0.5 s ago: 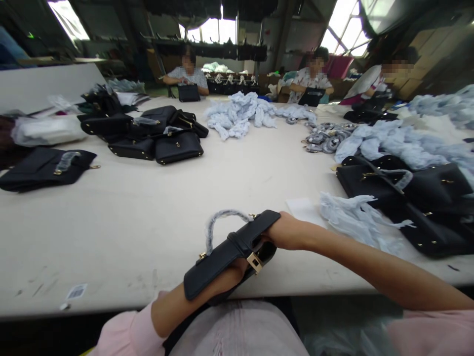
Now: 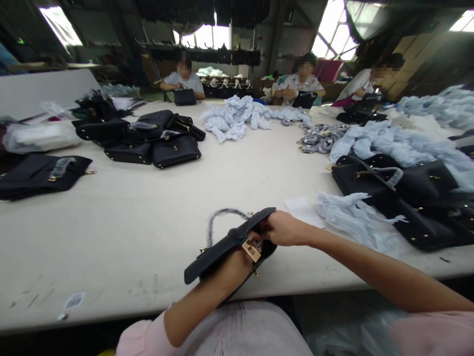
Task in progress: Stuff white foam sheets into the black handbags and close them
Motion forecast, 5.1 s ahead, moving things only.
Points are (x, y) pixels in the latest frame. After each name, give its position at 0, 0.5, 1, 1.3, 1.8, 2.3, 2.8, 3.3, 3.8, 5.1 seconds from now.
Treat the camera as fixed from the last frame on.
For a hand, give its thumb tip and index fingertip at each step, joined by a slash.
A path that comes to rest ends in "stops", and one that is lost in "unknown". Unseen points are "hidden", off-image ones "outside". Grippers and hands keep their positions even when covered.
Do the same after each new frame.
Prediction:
black handbag with gold clasp: (231, 252) (234, 249) (235, 250) (238, 247) (236, 261) (242, 255) (229, 251) (223, 260) (224, 269) hidden
right hand: (266, 236)/(267, 240) (264, 235)/(265, 239) (274, 241)/(271, 242) (280, 241)/(275, 244) (278, 253)/(275, 257) (280, 254)/(272, 250) (226, 264)/(215, 266) unknown

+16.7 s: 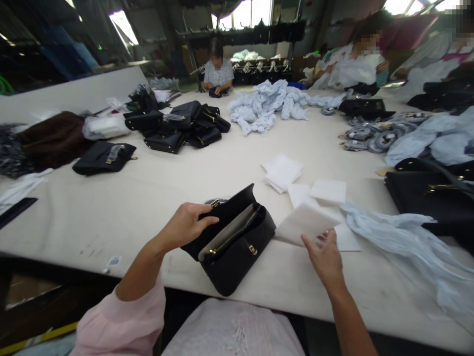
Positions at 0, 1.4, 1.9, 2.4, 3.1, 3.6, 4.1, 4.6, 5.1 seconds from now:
black handbag with gold clasp: (233, 242) (250, 214) (250, 214) (236, 239) (246, 251) (240, 254) (241, 250) (243, 247) (242, 245)
white foam sheet: (305, 224) (325, 218) (325, 218) (325, 218) (325, 218) (325, 218) (325, 218) (320, 213) (321, 216)

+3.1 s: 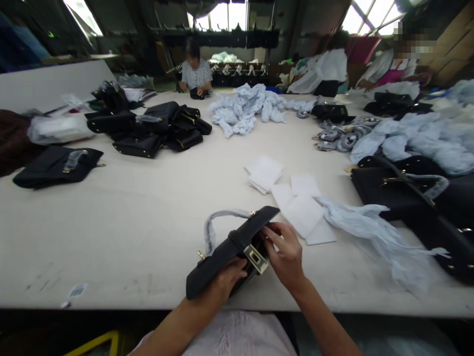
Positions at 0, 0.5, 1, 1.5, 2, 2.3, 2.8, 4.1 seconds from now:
black handbag with gold clasp: (233, 255) (227, 259) (228, 254) (230, 251) (228, 249) (234, 249) (216, 242) (234, 248)
white foam sheet: (304, 214) (304, 214) (304, 214) (300, 210) (301, 213) (313, 208) (213, 259) (210, 248)
right hand: (267, 236)/(258, 230) (260, 258)/(254, 267) (271, 258)/(257, 263) (293, 230)/(302, 206) (296, 216)/(320, 204) (309, 219)/(316, 207) (229, 250)/(230, 251) (233, 253)/(201, 247)

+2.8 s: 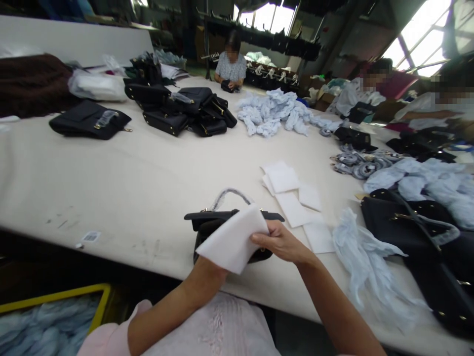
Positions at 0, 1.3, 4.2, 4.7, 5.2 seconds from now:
black handbag with gold clasp: (222, 229) (234, 241) (237, 243) (235, 241) (234, 240)
white foam sheet: (234, 239) (234, 229) hidden hidden hidden
left hand: (232, 254)/(243, 248) (230, 254)/(238, 250) (214, 250)/(217, 255) (213, 244)/(215, 250) (235, 245)/(237, 243)
right hand: (252, 235)/(248, 238) (253, 239)/(226, 226) (242, 244)/(237, 249) (241, 244)/(233, 245) (261, 255)/(249, 254)

